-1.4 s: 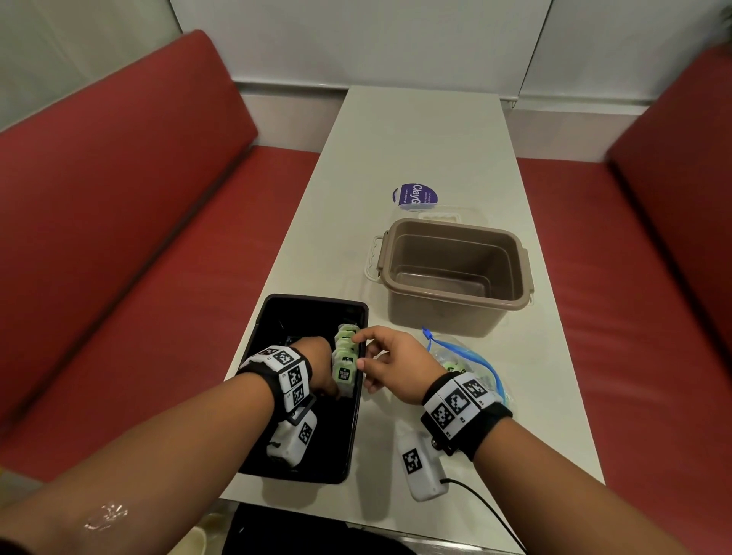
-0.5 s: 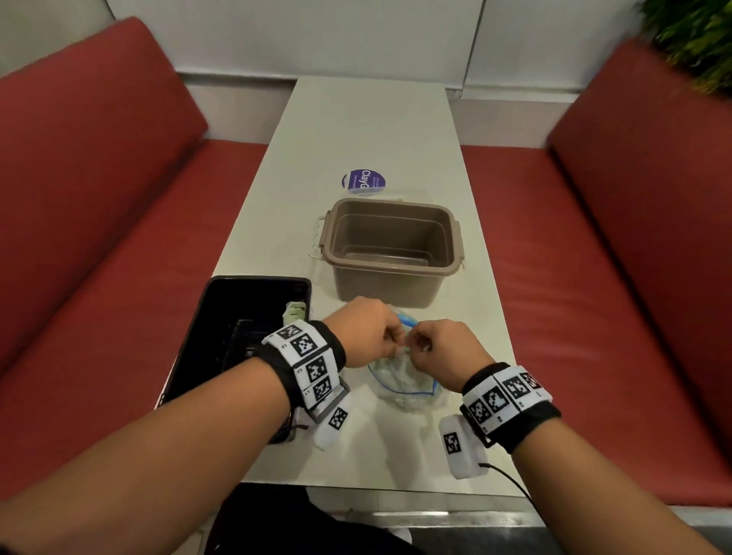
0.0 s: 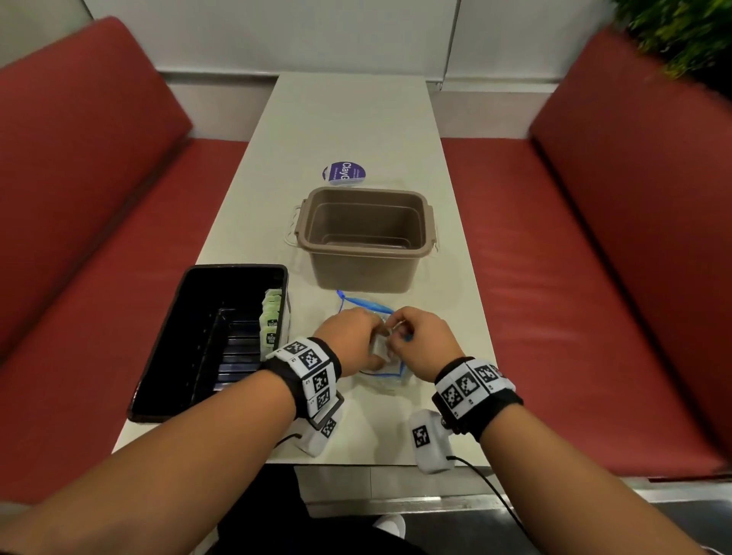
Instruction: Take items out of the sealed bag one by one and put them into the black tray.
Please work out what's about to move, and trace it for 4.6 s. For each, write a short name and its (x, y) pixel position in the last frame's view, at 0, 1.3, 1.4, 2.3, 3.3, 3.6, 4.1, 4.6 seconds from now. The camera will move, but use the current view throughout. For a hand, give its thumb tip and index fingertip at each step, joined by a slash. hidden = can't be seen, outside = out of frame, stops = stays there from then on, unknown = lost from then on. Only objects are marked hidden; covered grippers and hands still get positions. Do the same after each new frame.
clear zip bag with blue seal: (377, 343) (393, 352) (377, 323) stops
small pale green packet: (382, 342) (446, 317) (437, 315) (355, 300) (299, 310) (299, 310) (299, 310) (297, 304)
small pale green packet: hidden hidden hidden (329, 294) (269, 322) (267, 321) (268, 339) (266, 337)
left hand: (385, 361)/(385, 336) (378, 338)/(385, 336) (379, 323)/(380, 320) (321, 289)/(327, 286) (260, 343)/(254, 334) (263, 343)/(251, 334) (269, 364)/(261, 350) (266, 358)/(249, 343)
right hand: (398, 335)/(387, 330) (442, 327)/(439, 317) (434, 324)/(426, 314) (330, 298)/(324, 305) (273, 318)/(286, 298) (274, 319)/(287, 299) (275, 318)/(288, 299) (285, 308)/(297, 303)

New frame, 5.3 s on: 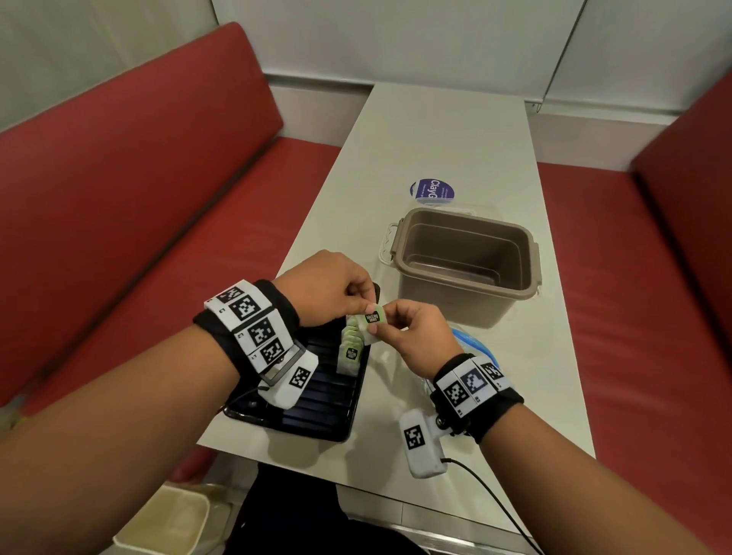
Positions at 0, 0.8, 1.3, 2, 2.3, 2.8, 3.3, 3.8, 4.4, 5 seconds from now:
clear zip bag with blue seal: (472, 348) (472, 348) (472, 348) (465, 381) (467, 387) (477, 406) (480, 397) (466, 366) stops
small pale green packet: (372, 319) (356, 340) (350, 358) hidden hidden hidden hidden hidden hidden hidden
small pale green packet: hidden hidden hidden hidden hidden (494, 379) (529, 387) (515, 373) (456, 350) (399, 329)
small pale green packet: hidden hidden hidden hidden hidden hidden hidden (491, 361) (461, 322) (362, 317)
left hand: (373, 309)/(373, 305) (349, 355)/(347, 349) (350, 340)/(345, 336) (462, 402)/(466, 397) (464, 408)/(468, 403) (479, 372)/(477, 376) (469, 401)/(476, 402) (464, 341)/(471, 344) (434, 326)/(449, 323) (352, 304)/(356, 303)
right hand: (369, 325)/(373, 324) (368, 345)/(376, 334) (391, 328)/(392, 322) (484, 416)/(477, 405) (479, 425)/(485, 403) (501, 379)/(501, 378) (531, 385)/(534, 389) (523, 358)/(531, 371) (451, 320)/(453, 345) (402, 321)/(392, 314)

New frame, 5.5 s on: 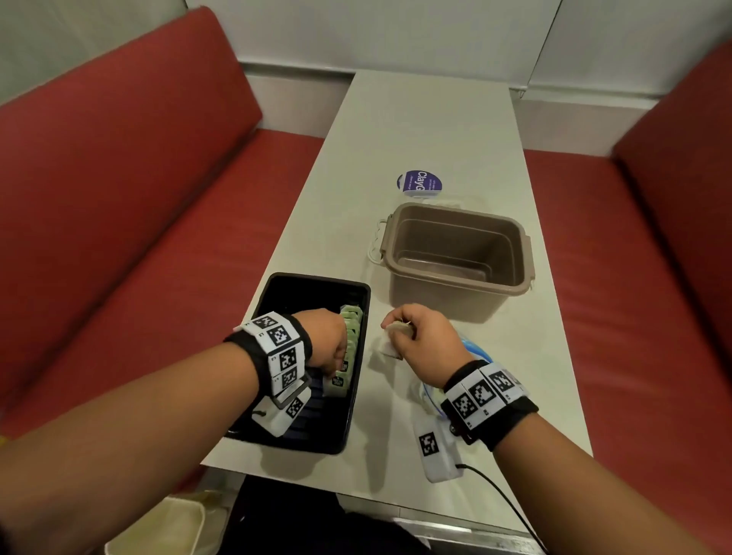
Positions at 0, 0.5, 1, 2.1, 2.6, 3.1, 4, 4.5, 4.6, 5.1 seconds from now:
clear zip bag with blue seal: (464, 357) (464, 357) (464, 357) (464, 357) (464, 357) (464, 357) (464, 357) (470, 390) (473, 389) (482, 408)
small pale green packet: (397, 335) (387, 340) (379, 336) (332, 373) (335, 380) (339, 383) (346, 377) hidden hidden hidden
left hand: (331, 374)/(333, 367) (335, 365)/(332, 361) (382, 327)/(377, 323) (329, 366)/(330, 360) (339, 375)/(327, 361) (338, 407)/(315, 394) (385, 319)/(362, 315) (473, 402)/(471, 400) (478, 410)/(478, 403) (492, 383)/(488, 391)
right hand: (391, 329)/(383, 330) (376, 333)/(382, 335) (364, 340)/(390, 310) (357, 348)/(371, 326) (359, 354)/(368, 332) (358, 352)/(368, 332) (446, 337)/(437, 323) (489, 424)/(489, 394) (498, 429)/(492, 395) (500, 409)/(500, 381)

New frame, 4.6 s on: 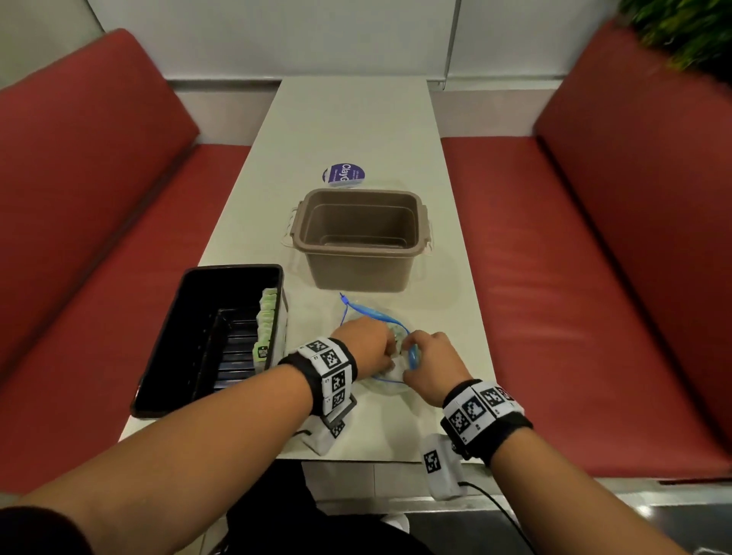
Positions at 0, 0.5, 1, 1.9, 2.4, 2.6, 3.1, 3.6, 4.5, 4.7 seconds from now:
clear zip bag with blue seal: (387, 347) (395, 362) (391, 355) (370, 327) stops
small pale green packet: hidden (396, 343) (428, 319) (422, 318) (380, 298) (363, 290) (300, 288) (291, 294) (296, 303) (280, 302)
small pale green packet: hidden hidden hidden (377, 318) (355, 295) (322, 295) (267, 287) (233, 331) (256, 342) (253, 347)
left hand: (389, 363)/(391, 358) (389, 332)/(387, 340) (387, 334)/(383, 345) (357, 313)/(366, 314) (361, 291)/(361, 300) (330, 292)/(334, 289) (268, 281)/(271, 283) (234, 321)/(237, 324) (256, 344)/(249, 337) (265, 292)/(250, 301)
right hand: (408, 376)/(402, 348) (404, 357)/(405, 334) (423, 318)/(438, 335) (388, 317)/(393, 313) (359, 294)/(356, 307) (345, 295)/(332, 295) (266, 289)/(273, 294) (270, 305)/(277, 299) (298, 292)/(283, 298) (289, 302)/(273, 293)

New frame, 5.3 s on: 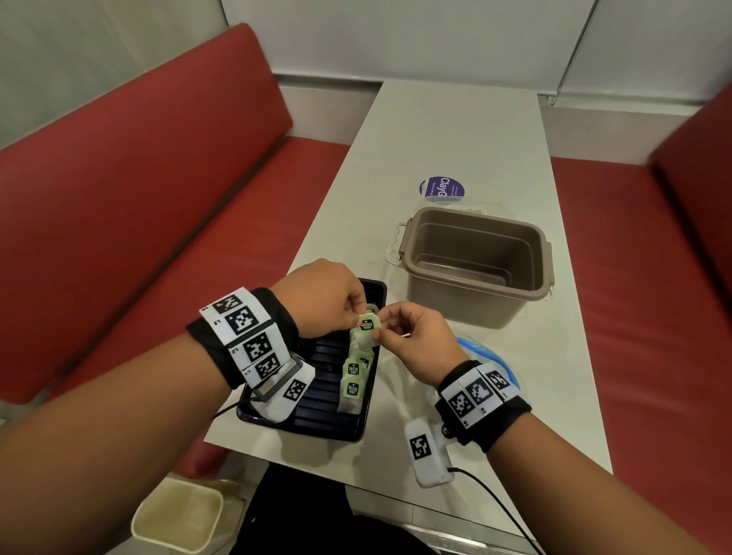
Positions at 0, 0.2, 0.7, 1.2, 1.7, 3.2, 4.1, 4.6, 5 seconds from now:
clear zip bag with blue seal: (485, 362) (485, 362) (485, 362) (485, 362) (485, 362) (485, 362) (489, 386) (497, 405) (497, 405)
small pale green packet: (366, 326) (348, 356) (354, 383) hidden hidden hidden hidden hidden hidden
small pale green packet: hidden hidden hidden hidden hidden hidden hidden (499, 349) (513, 338)
left hand: (360, 319)/(361, 317) (337, 349)/(339, 346) (347, 387)/(340, 378) (350, 414)/(326, 397) (351, 399)/(333, 384) (401, 307)/(385, 311) (474, 372)/(471, 378) (495, 353)/(498, 349) (505, 355)/(505, 348)
right hand: (374, 331)/(376, 324) (375, 339)/(384, 325) (374, 353)/(386, 334) (376, 351)/(387, 339) (376, 351)/(385, 340) (446, 346)/(436, 333) (505, 406)/(504, 389) (495, 356)/(497, 365) (503, 342)/(499, 358)

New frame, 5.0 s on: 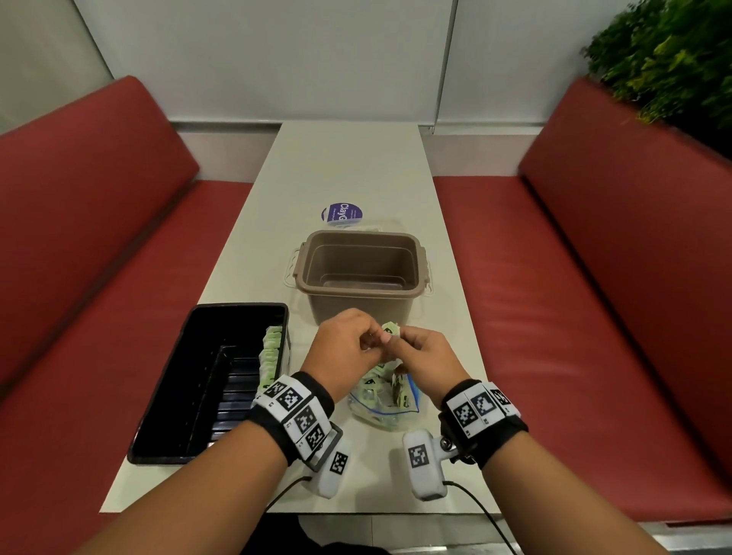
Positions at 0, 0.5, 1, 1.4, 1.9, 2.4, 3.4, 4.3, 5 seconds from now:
clear zip bag with blue seal: (385, 395) (382, 389) (375, 389) (383, 397) (354, 374) stops
small pale green packet: (390, 332) (413, 354) (409, 357) (412, 358) (384, 356) (316, 325) (295, 339) (271, 321) (237, 399)
small pale green packet: hidden hidden hidden (380, 371) (361, 347) (273, 317) (262, 336) hidden (246, 333)
left hand: (386, 349)/(384, 342) (371, 381)/(368, 382) (367, 389)/(367, 388) (373, 370)/(390, 364) (360, 349)/(369, 327) (265, 329)/(257, 330) (246, 345)/(239, 348) (271, 317)/(266, 317) (230, 385)/(234, 390)
right hand: (380, 337)/(385, 353) (408, 356)/(406, 366) (403, 362)/(407, 373) (413, 364)/(401, 365) (354, 358)/(361, 367) (289, 329)/(297, 332) (273, 345)/(286, 331) (272, 328)/(267, 322) (269, 369)/(284, 343)

